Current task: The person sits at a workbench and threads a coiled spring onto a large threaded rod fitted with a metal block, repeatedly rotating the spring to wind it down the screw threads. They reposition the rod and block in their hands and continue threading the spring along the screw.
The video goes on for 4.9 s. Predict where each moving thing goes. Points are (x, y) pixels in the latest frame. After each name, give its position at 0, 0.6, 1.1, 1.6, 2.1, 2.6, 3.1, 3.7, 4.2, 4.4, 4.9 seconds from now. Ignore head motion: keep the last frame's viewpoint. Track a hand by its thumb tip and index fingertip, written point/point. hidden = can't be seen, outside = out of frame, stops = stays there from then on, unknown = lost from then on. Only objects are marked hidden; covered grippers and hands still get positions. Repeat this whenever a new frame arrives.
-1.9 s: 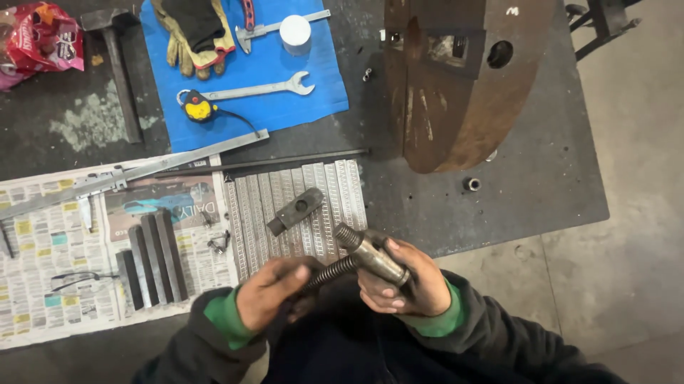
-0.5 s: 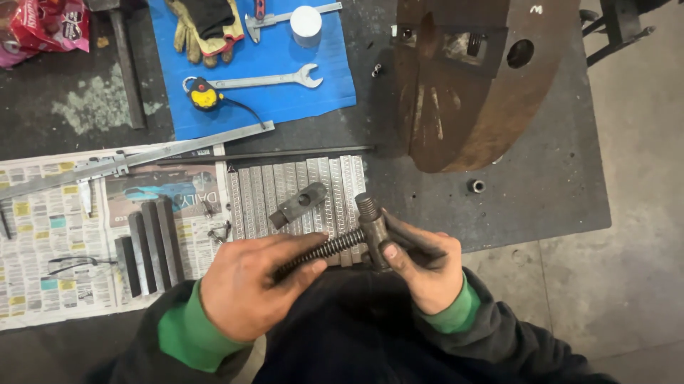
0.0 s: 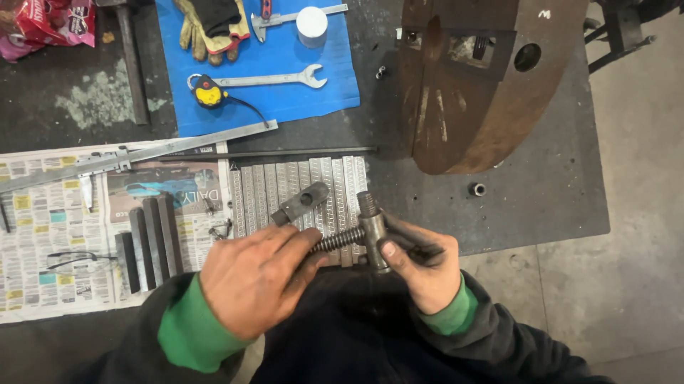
threaded steel screw rod: (327, 244) (331, 240) (321, 252) (329, 249) (341, 250) (344, 255) (344, 261) (342, 260) (342, 259) (346, 262) (335, 260)
metal block with threaded stud: (374, 233) (373, 233) (371, 238) (372, 240) (382, 246) (388, 253) (389, 257) (387, 255) (386, 252) (382, 255) (380, 252)
left hand: (321, 259)/(311, 234) (317, 260)/(316, 230) (329, 265)/(310, 230) (334, 268)/(315, 250) (331, 271)/(325, 240) (331, 276)/(328, 243) (335, 288)/(327, 249) (342, 284)/(326, 258) (338, 274)/(328, 264) (337, 266)/(329, 275) (343, 281)/(326, 252)
right hand: (385, 246)/(381, 216) (383, 248)/(381, 217) (383, 253)/(377, 221) (381, 256)/(380, 221) (389, 259)/(390, 222) (396, 269)/(397, 229) (400, 274)/(398, 236) (395, 274)/(397, 234) (392, 274)/(394, 233) (390, 277)/(390, 237) (388, 275)/(391, 231)

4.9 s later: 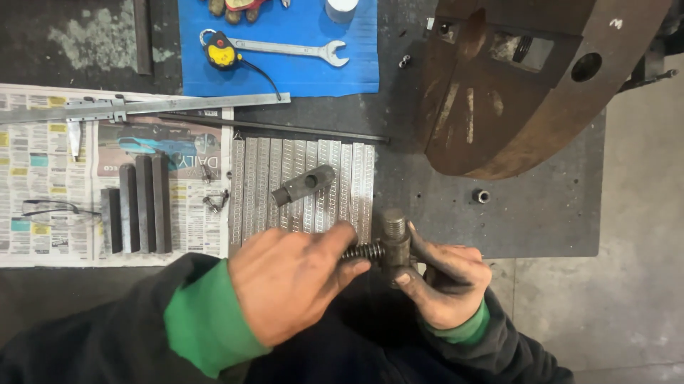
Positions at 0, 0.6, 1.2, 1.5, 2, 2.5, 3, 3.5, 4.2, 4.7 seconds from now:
threaded steel screw rod: (355, 253) (367, 253) (352, 253) (347, 251) (359, 257) (357, 225) (344, 226) (333, 260) (386, 266) (398, 259)
metal block with threaded stud: (395, 247) (390, 245) (400, 247) (407, 245) (405, 252) (398, 232) (384, 228) (367, 243) (404, 249) (440, 231)
left hand: (363, 276)/(344, 242) (364, 257)/(349, 267) (334, 281)/(346, 240) (338, 280)/(361, 240) (350, 262)/(356, 249) (333, 230)/(330, 215) (346, 239)/(325, 217) (338, 268)/(333, 257) (385, 275)/(374, 262) (400, 268)/(387, 260)
right hand: (400, 271)/(411, 228) (393, 265)/(401, 220) (394, 238)/(378, 229) (423, 224)/(379, 219) (416, 252)/(388, 220) (414, 212)/(377, 207) (396, 222)/(390, 195) (363, 246)/(358, 223) (401, 227)/(395, 244) (446, 220)/(432, 211)

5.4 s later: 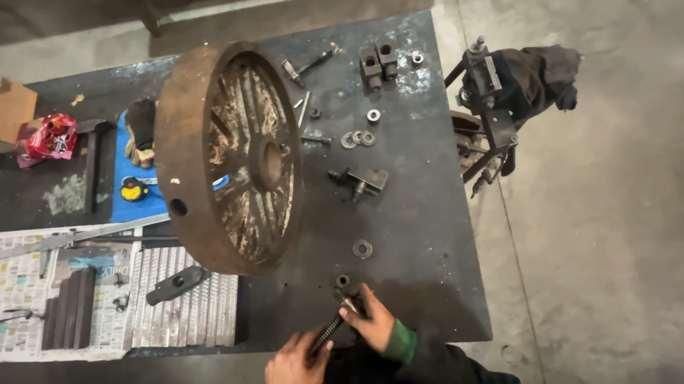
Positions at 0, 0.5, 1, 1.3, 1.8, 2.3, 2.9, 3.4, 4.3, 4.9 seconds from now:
threaded steel screw rod: (324, 336) (332, 335) (331, 343) (334, 332) (331, 334) (322, 346) (325, 336) (322, 338) (327, 334) (332, 301)
metal block with threaded stud: (351, 305) (352, 308) (354, 311) (354, 304) (348, 306) (349, 308) (345, 313) (348, 314) (351, 298) (358, 275)
left hand: (331, 346)/(319, 323) (335, 345)/(327, 323) (323, 351)/(327, 348) (329, 343)/(328, 330) (323, 336)/(319, 338) (316, 334)/(333, 348) (329, 341)/(321, 344) (328, 344)/(321, 336) (319, 340)/(320, 357) (330, 318)/(316, 312)
right hand: (344, 313)/(348, 293) (350, 311)/(361, 290) (349, 315)/(355, 288) (351, 309)/(358, 287) (346, 310)/(352, 286) (344, 318)/(344, 297) (341, 325)/(341, 303) (341, 328)/(340, 306) (344, 303)/(346, 282) (348, 284)/(354, 280)

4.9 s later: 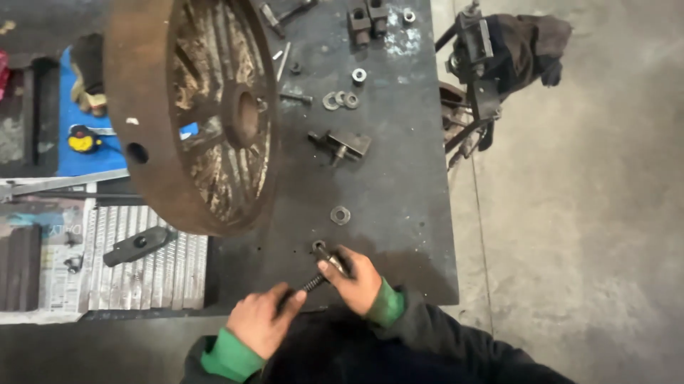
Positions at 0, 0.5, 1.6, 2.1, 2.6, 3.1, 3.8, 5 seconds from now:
threaded steel screw rod: (306, 288) (318, 300) (314, 297) (294, 302) (295, 295) (280, 303) (284, 292) (335, 279)
metal block with threaded stud: (333, 261) (346, 280) (318, 288) (302, 288) (305, 279) (279, 296) (303, 289) (384, 239)
left hand: (303, 306)/(288, 299) (319, 313)/(304, 299) (311, 305)/(308, 299) (297, 316)/(298, 307) (285, 301)/(281, 297) (282, 318)/(284, 317) (287, 310)/(286, 306) (337, 282)/(329, 280)
right hand: (322, 271)/(328, 267) (325, 286)/(341, 273) (299, 287)/(318, 284) (283, 288)/(299, 279) (290, 274)/(305, 271) (266, 300)/(272, 286) (292, 291)/(301, 281) (369, 253)/(369, 240)

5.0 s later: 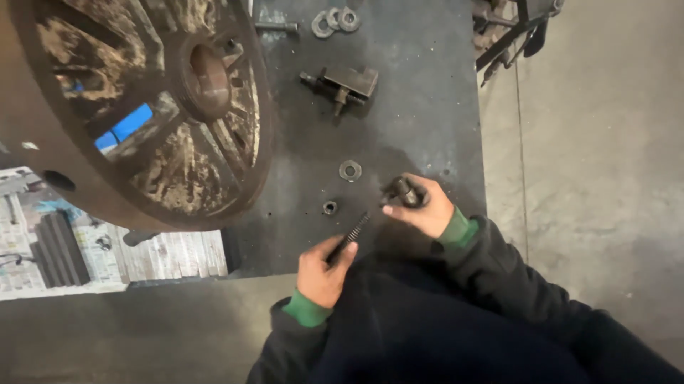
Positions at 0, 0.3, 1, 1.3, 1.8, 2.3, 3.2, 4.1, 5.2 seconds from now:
threaded steel screw rod: (348, 239) (344, 268) (261, 340) (239, 333) (225, 337) (218, 343) (203, 352) (202, 346) (221, 376)
metal block with threaded stud: (405, 193) (416, 221) (306, 310) (279, 313) (259, 326) (252, 349) (245, 352) (239, 345) (259, 334)
left hand: (350, 243)/(343, 239) (348, 285)/(336, 259) (248, 327)/(287, 352) (214, 345)/(272, 345) (202, 345)/(263, 326) (194, 348)/(249, 345) (179, 380)/(223, 358) (181, 372)/(232, 343) (118, 365)/(117, 338)
right hand: (387, 209)/(387, 195) (382, 253)/(381, 226) (268, 342)/(272, 290) (237, 349)/(254, 293) (216, 365)/(235, 306) (208, 373)/(218, 325) (201, 371)/(217, 322) (195, 369)/(216, 310) (212, 366)/(243, 318)

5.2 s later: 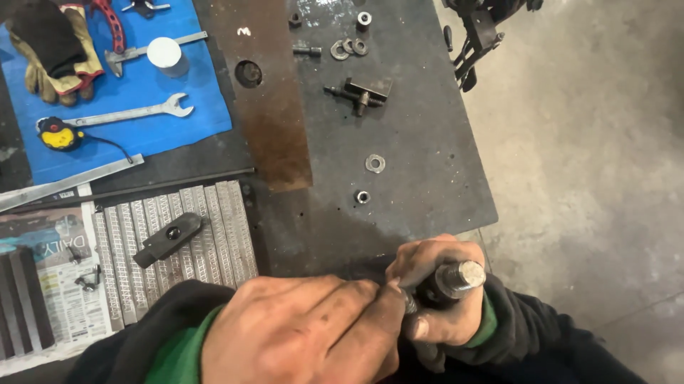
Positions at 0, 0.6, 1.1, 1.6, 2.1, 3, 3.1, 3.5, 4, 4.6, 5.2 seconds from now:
threaded steel screw rod: (421, 343) (423, 350) (425, 346) (417, 342) (418, 339) (427, 343) (429, 344) (429, 344) (417, 338) (358, 283) (346, 272)
metal block with threaded stud: (449, 283) (449, 285) (449, 280) (444, 271) (443, 269) (412, 270) (413, 273) (417, 276) (415, 273) (397, 244) (390, 237)
left hand: (377, 332)/(386, 289) (371, 336)/(384, 296) (379, 319)/(383, 290) (375, 318)/(384, 281) (365, 319)/(379, 275) (360, 338)/(348, 316) (362, 344)/(337, 329) (354, 333)/(360, 292) (355, 318)/(345, 297) (336, 315)/(335, 266) (332, 290)/(330, 279)
right hand: (416, 332)/(406, 286) (404, 325)/(405, 284) (400, 319)/(403, 281) (412, 315)/(399, 280) (409, 309)/(399, 275) (389, 316)/(383, 291) (388, 317)/(383, 294) (396, 323)/(387, 307) (384, 321)/(384, 297) (363, 275)/(364, 241) (403, 225)/(366, 212)

